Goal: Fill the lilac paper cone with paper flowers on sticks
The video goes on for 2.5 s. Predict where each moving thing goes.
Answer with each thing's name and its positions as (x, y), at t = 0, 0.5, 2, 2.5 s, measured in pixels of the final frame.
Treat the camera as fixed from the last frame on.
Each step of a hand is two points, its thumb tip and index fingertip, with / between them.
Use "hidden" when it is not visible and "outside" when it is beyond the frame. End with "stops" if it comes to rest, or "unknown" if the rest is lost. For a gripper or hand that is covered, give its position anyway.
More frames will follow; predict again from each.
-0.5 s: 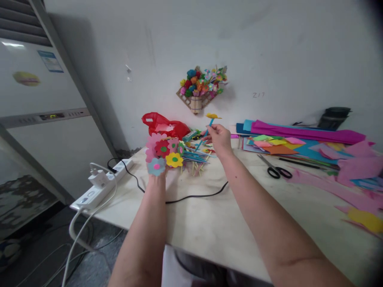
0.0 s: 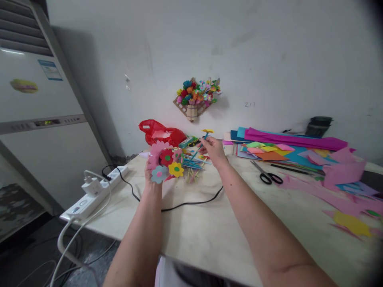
light blue paper flower with pink center: (159, 174) (163, 174) (169, 173) (170, 173)
yellow paper flower on blue stick: (208, 132) (232, 115) (173, 143) (176, 147)
right hand: (198, 137)/(201, 143) (219, 120)/(215, 125) (171, 150)/(171, 156) (169, 153)/(172, 153)

